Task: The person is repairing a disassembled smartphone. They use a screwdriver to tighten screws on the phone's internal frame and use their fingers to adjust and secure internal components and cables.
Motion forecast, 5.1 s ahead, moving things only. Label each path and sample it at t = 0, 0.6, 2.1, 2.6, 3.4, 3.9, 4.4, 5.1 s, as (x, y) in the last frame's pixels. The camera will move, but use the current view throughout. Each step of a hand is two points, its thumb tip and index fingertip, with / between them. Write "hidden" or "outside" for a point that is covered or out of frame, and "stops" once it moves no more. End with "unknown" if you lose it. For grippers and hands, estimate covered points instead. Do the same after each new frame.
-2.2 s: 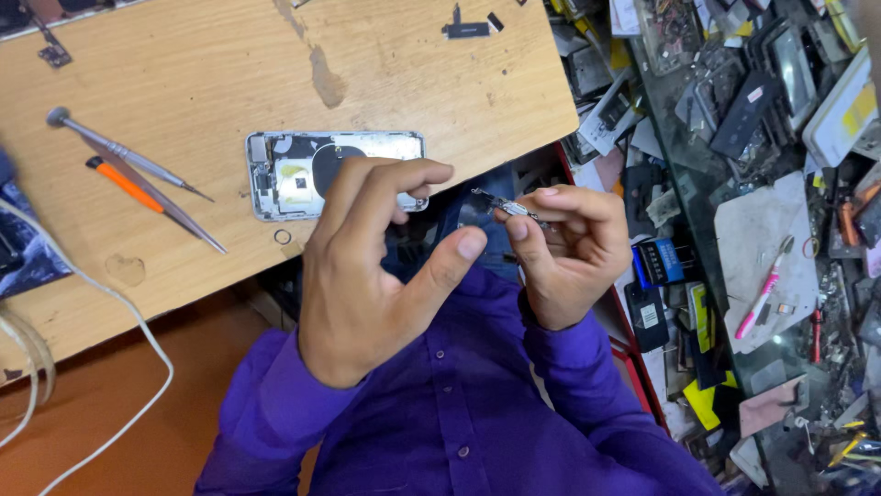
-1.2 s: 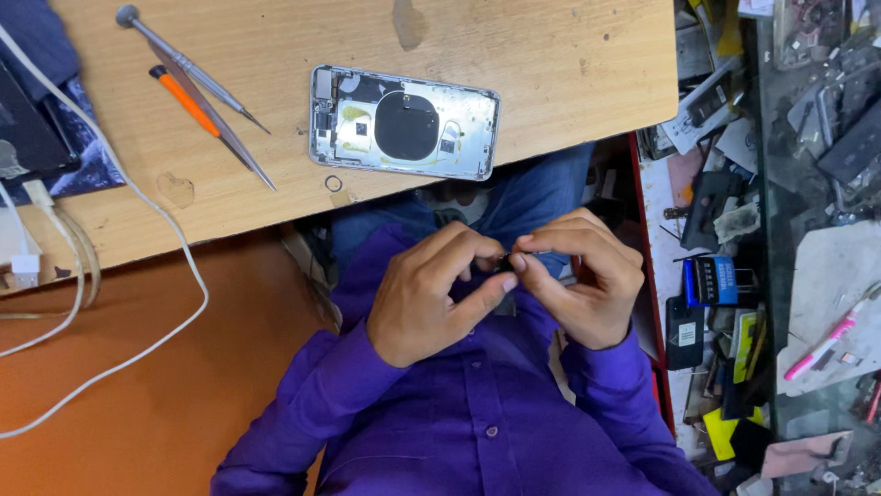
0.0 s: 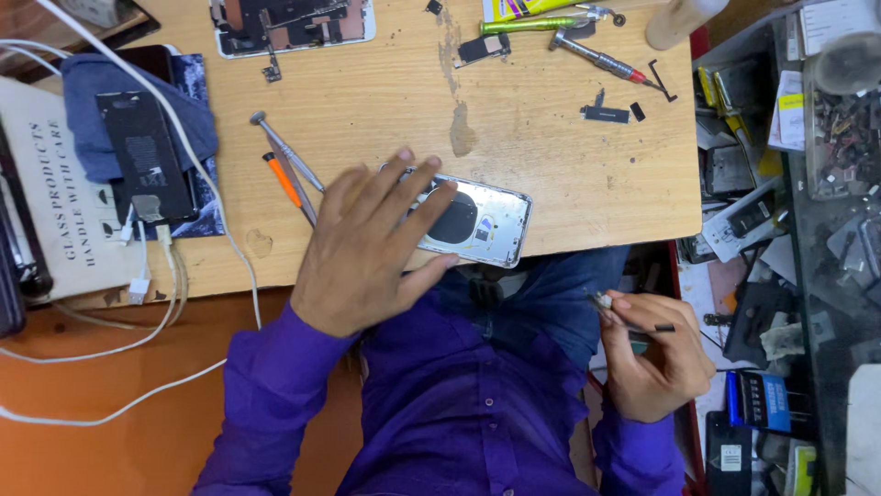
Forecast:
open smartphone housing: (452, 216) (465, 258) (475, 251) (473, 251) (476, 249) (474, 256) (472, 254) (470, 250)
small flex cable component: (614, 309) (494, 227) (497, 197) (500, 196) (513, 199) (509, 197) (505, 196) (501, 196)
left hand: (451, 261)/(444, 195) (446, 311)/(420, 238) (481, 308)/(426, 245) (484, 321)/(433, 244) (502, 253)/(487, 187) (489, 255)/(480, 197) (486, 235)/(484, 192) (483, 229)/(478, 191)
right hand: (605, 301)/(620, 300) (512, 232)/(516, 226) (502, 207)/(507, 198) (507, 203)/(514, 195) (516, 204)/(518, 196) (508, 201)/(516, 190) (510, 197)/(518, 191) (532, 212)/(533, 197)

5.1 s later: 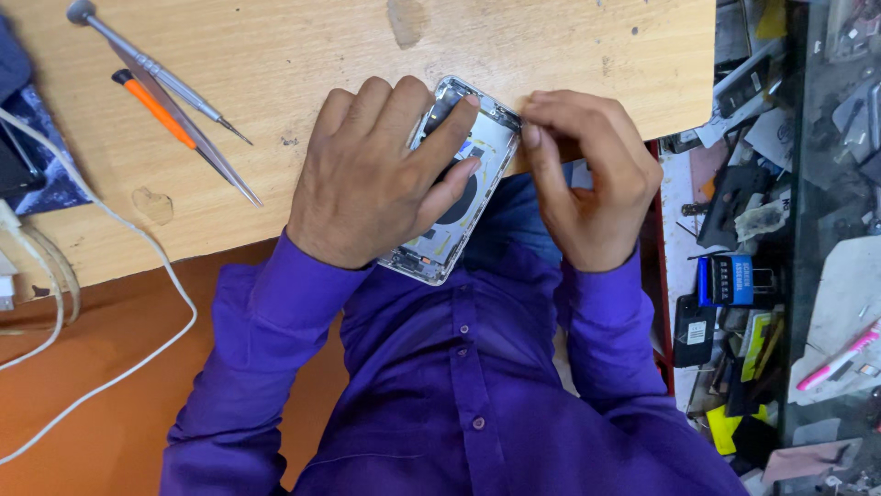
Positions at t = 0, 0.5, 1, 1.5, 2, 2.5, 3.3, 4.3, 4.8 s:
small flex cable component: (493, 110) (494, 115) (489, 110) (484, 112) (474, 114) (468, 117) stops
left hand: (468, 160)/(460, 105) (466, 170)/(462, 111) (469, 172)/(462, 100) (473, 190)/(460, 105) (468, 188)/(451, 109) (466, 189)/(448, 109) (473, 180)/(447, 102) (475, 181)/(443, 104) (449, 101)/(437, 84)
right hand: (536, 130)/(540, 110) (529, 168)/(515, 133) (520, 161)/(509, 131) (535, 150)/(516, 126) (509, 108)/(508, 102) (506, 116)/(498, 113) (496, 114)/(500, 113) (491, 118)/(498, 117) (488, 116)/(503, 117)

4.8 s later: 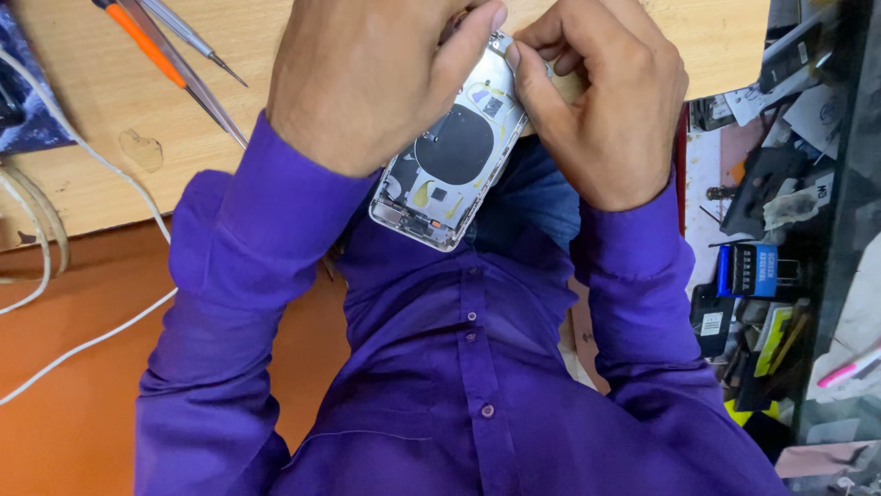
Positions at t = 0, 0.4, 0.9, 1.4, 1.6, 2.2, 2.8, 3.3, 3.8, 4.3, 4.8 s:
open smartphone housing: (453, 141) (454, 139) (454, 138) (456, 139) (453, 139) (459, 139) (428, 136) (415, 126) (387, 129) stops
small flex cable component: (501, 45) (505, 41) (507, 44) (502, 39) (496, 40) (496, 38) (413, 19) (381, 11) (349, 19) stops
silver precision screwdriver: (176, 25) (176, 25) (176, 25) (176, 25) (176, 25) (176, 25) (176, 25) outside outside (635, 186) outside
left hand: (482, 31)/(469, 11) (481, 18)/(468, 3) (491, 29)/(467, 12) (481, 37)/(467, 22) (487, 137)/(464, 63) (493, 180)/(459, 50) (440, 159)/(371, 45) (226, 65)/(185, 97) (173, 79)/(155, 102) (497, 245)/(453, 238) (277, 75)/(272, 85)
right hand: (523, 56)/(541, 57) (528, 51)/(544, 52) (527, 51)/(550, 53) (520, 53)/(544, 58) (524, 50)/(550, 60) (517, 48)/(539, 55) (451, 52)/(439, 11) (414, 80)/(400, 26) (568, 213)/(572, 205) (652, 177)/(657, 97) outside

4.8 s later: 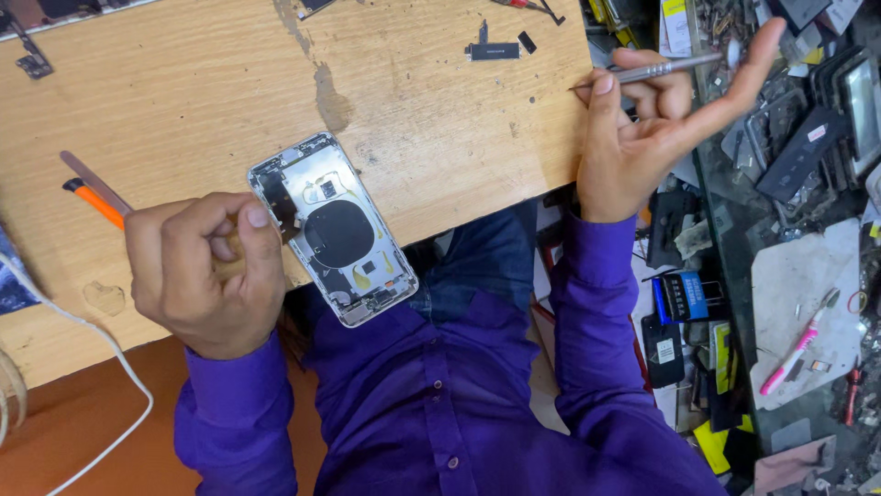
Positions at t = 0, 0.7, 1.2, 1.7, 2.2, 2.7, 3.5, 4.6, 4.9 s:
open smartphone housing: (333, 229) (333, 229) (333, 229) (333, 229) (333, 229) (333, 229) (333, 229) (336, 233) (338, 277)
small flex cable component: (292, 154) (292, 154) (292, 154) (292, 154) (292, 154) (292, 154) (292, 154) (305, 151) (310, 203)
silver precision screwdriver: (657, 70) (636, 93) (456, 135) (445, 150) (429, 167) (427, 170) (444, 155) (493, 134) (423, 168)
left hand: (244, 201)/(240, 209) (286, 202)/(265, 202) (317, 227)/(281, 218) (310, 223)/(280, 218) (318, 225)/(302, 215) (317, 224)/(300, 216) (306, 220)/(277, 212) (329, 296)/(334, 283) (322, 321)/(313, 321)
right hand: (606, 91)/(750, 66) (572, 116)/(728, 84) (353, 191)/(512, 99) (341, 203)/(505, 103) (357, 206)/(501, 98) (356, 206)/(498, 100) (344, 205)/(508, 113) (422, 158)/(553, 133) (367, 187)/(408, 178)

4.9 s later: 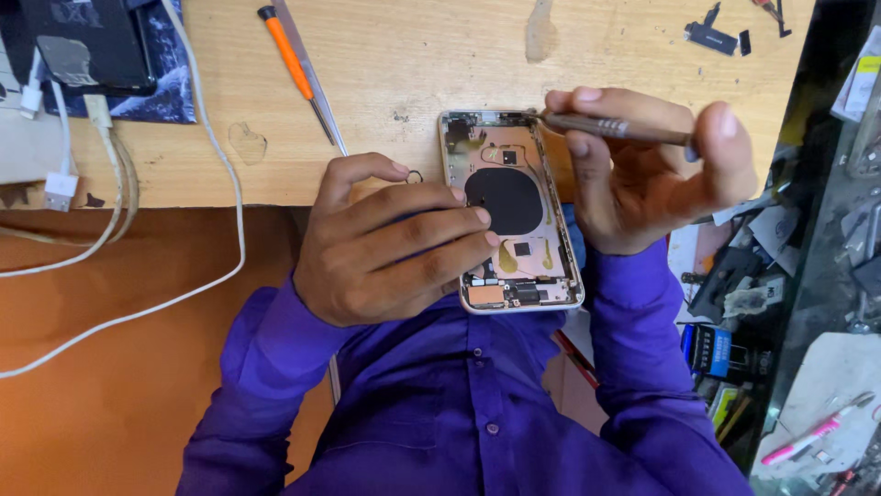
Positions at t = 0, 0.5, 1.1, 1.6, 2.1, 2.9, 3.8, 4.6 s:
silver precision screwdriver: (613, 128) (562, 127) (559, 123) (547, 122) (511, 143) (499, 147) (538, 141) (496, 133)
left hand: (479, 246)/(491, 243) (478, 242)/(476, 234) (483, 231)/(477, 225) unknown
right hand: (583, 124)/(737, 124) (537, 122)/(616, 119) (534, 119)/(620, 113) (532, 121)/(601, 113) (523, 165)/(541, 170) (501, 176)/(501, 178) (535, 142)/(533, 130) (505, 151)/(506, 143)

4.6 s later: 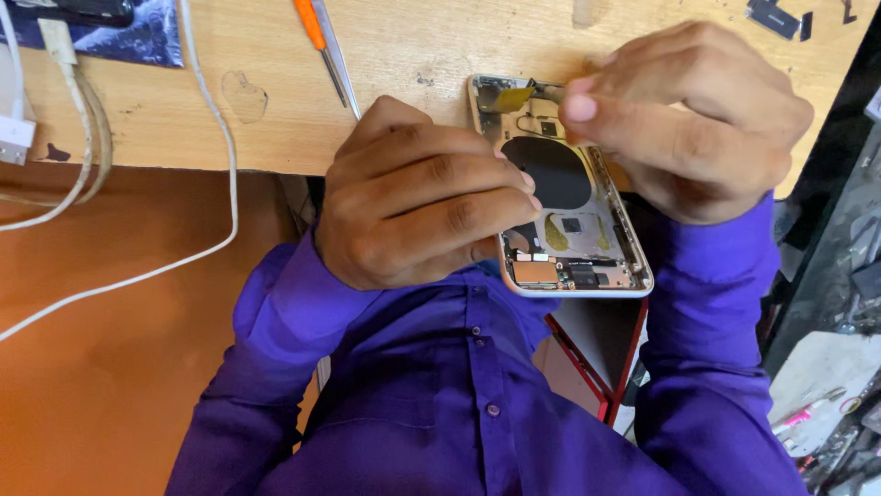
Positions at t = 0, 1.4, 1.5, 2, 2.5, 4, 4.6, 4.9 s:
open smartphone housing: (553, 182) (558, 188) (558, 188) (562, 171) (564, 141) (543, 154) stops
small flex cable component: (520, 87) (556, 72) (556, 70) (567, 53) (572, 29) hidden (568, 28) (568, 28)
silver precision screwdriver: (555, 94) (675, 113) (698, 113) (739, 78) (784, 69) (736, 79) (717, 80) (723, 73)
left hand: (534, 241)/(534, 203) (514, 236)/(536, 223) (513, 237)/(535, 224) (506, 225)/(539, 215) (507, 211)/(546, 192) (541, 129)/(536, 108) (584, 146)/(581, 107) (576, 139)/(573, 108)
right hand: (559, 116)/(569, 106) (653, 114)/(803, 74) (671, 110)/(840, 68) (774, 71)/outside (818, 70)/outside (674, 139)/outside (650, 108)/(862, 37) (650, 100)/outside

